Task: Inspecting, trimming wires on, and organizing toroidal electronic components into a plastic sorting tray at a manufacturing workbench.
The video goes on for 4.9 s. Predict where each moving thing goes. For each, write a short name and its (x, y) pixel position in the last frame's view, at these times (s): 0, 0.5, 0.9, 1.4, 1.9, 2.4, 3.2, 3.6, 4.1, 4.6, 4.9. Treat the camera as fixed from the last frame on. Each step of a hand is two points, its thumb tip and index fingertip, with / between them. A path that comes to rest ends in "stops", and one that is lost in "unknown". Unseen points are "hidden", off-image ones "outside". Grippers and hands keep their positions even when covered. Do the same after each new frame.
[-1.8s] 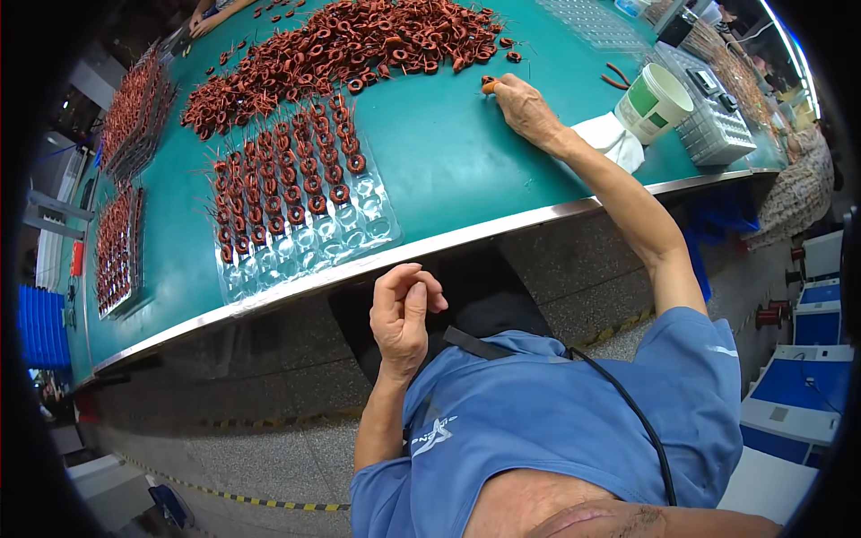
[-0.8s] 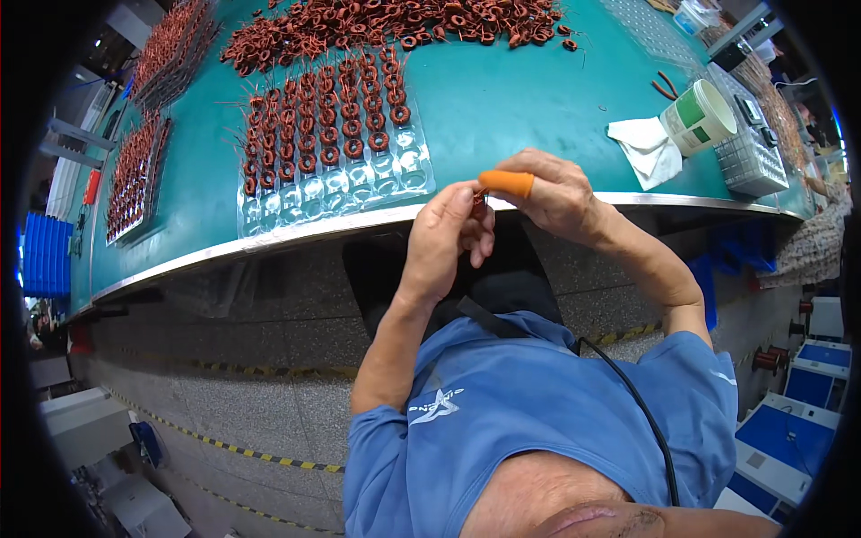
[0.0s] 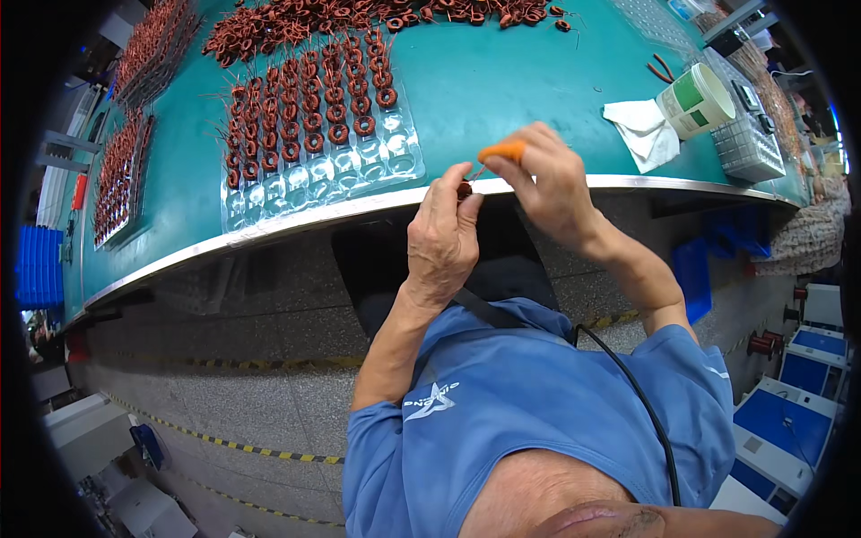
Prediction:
copper-wound toroidal coil: (464, 191) (449, 202) (436, 201) (425, 201) (439, 205) (445, 221) (432, 219) (441, 218) (451, 226) (461, 238) (463, 229)
left hand: (477, 195)/(465, 165) (467, 200)/(465, 183) (448, 190)/(452, 186) (446, 201)/(440, 178) (456, 203)/(449, 182) (448, 213)/(461, 205) (442, 211)/(454, 205) (456, 210)/(454, 201) (463, 238)/(457, 204) (478, 262)/(463, 223) (486, 251)/(461, 217)
right hand: (489, 175)/(491, 167) (501, 158)/(484, 168) (487, 161)/(472, 169) (479, 181)/(461, 185) (496, 161)/(477, 184) (488, 169)/(489, 174) (503, 168)/(484, 161) (479, 200)/(475, 202) (478, 197)/(473, 210) (480, 213)/(477, 218) (483, 212)/(487, 211)

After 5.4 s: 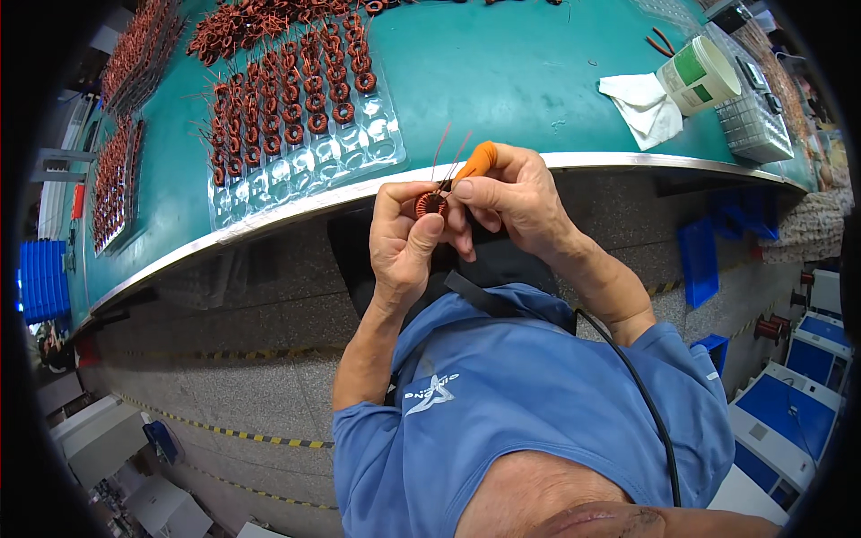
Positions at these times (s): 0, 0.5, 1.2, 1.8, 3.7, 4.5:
copper-wound toroidal coil: (430, 207) (426, 202) (435, 216) (418, 204) (427, 183) (405, 183)
left hand: (435, 215)/(431, 183) (435, 195)/(453, 186) (446, 207)/(460, 211) (431, 197)/(441, 187) (428, 186)/(440, 179) (399, 168)/(422, 168)
right hand: (464, 187)/(465, 189) (469, 191)/(465, 188) (483, 158)/(469, 167) (438, 187)/(436, 172) (457, 177)/(442, 144) (449, 181)/(459, 167)

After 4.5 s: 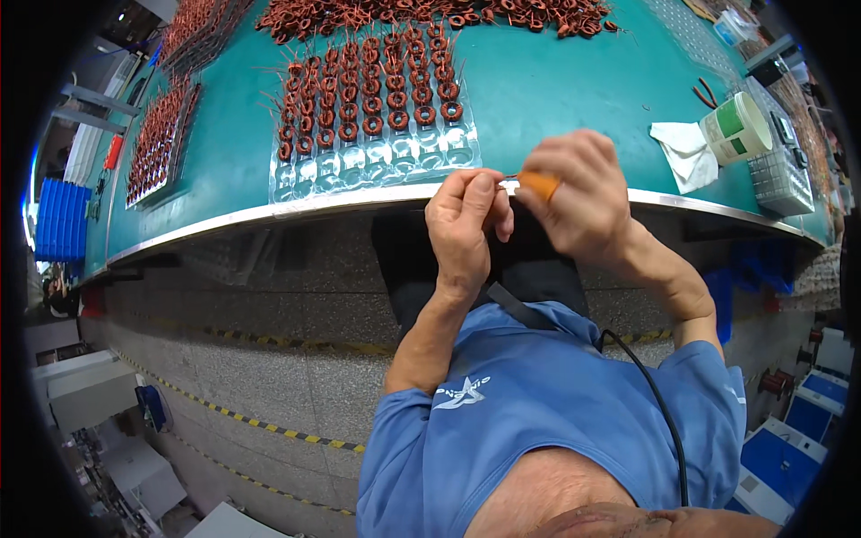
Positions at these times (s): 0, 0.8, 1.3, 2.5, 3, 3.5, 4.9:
copper-wound toroidal coil: (484, 188) (474, 196) (488, 208) (522, 209) (527, 214) (536, 202) (457, 129)
left hand: (480, 174)/(499, 178) (485, 194)/(486, 171) (490, 203)/(499, 198) (527, 206)/(517, 172) (520, 238)/(524, 204) (534, 219)/(514, 195) (451, 126)/(446, 124)
right hand: (526, 193)/(537, 183) (513, 171)/(503, 175) (529, 165)/(517, 172) (539, 179)/(533, 195) (532, 188)/(522, 207) (548, 184)/(547, 197) (587, 56)/(586, 52)

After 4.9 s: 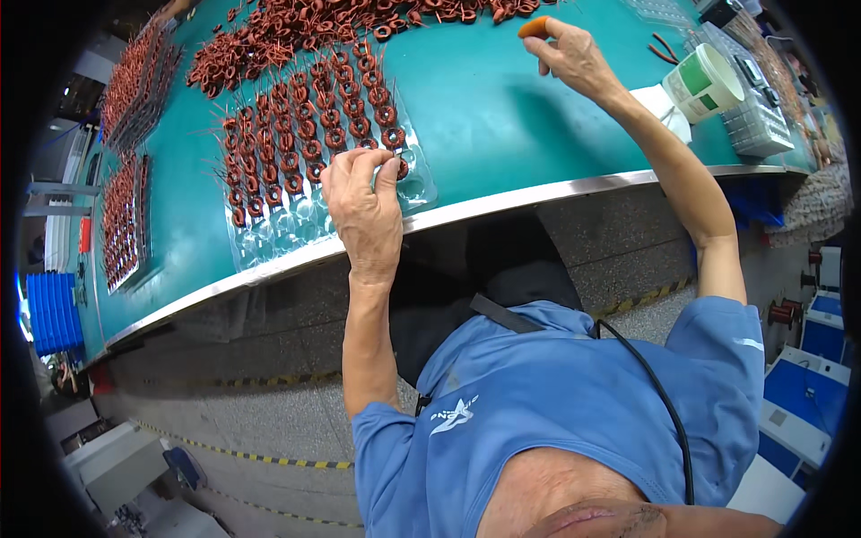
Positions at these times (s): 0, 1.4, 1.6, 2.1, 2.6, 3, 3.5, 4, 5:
copper-wound toroidal coil: (398, 168) (377, 140) (368, 157) (319, 170) stops
clear plastic tray of coils: (318, 156) (318, 156) (318, 156) (325, 158) (306, 164) (267, 184) stops
copper-wound toroidal coil: hidden hidden hidden hidden hidden (524, 19) (496, 29) (458, 126) (381, 136)
left hand: (394, 159)/(388, 158) (419, 151)/(405, 151) (415, 187)/(391, 167) (245, 242)/(225, 221) (223, 232)/(214, 215) (206, 248)/(199, 242) (335, 174)/(314, 153) (471, 131)/(468, 119) (387, 132)/(388, 113)
right hand: (526, 42)/(525, 36) (490, 11)/(494, 4) (494, 14)/(499, 9) (493, 15)/(499, 9) (508, 17)/(511, 11) (541, 14)/(542, 14) (530, 8)/(523, 12) (481, 102)/(470, 85) (440, 108)/(433, 106)

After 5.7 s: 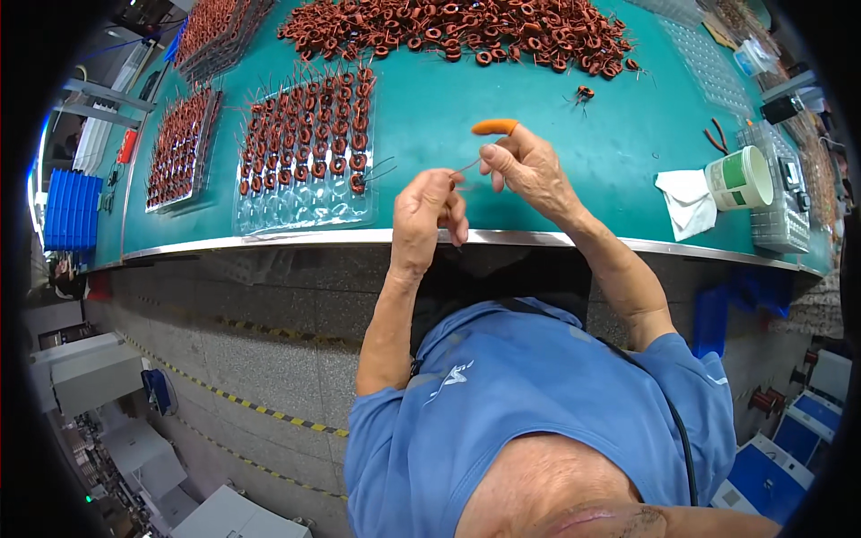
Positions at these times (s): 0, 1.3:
copper-wound toroidal coil: (445, 186) (444, 206)
left hand: (439, 170)/(463, 177) (439, 230)/(448, 214)
right hand: (489, 141)/(480, 149) (456, 196)/(459, 208)

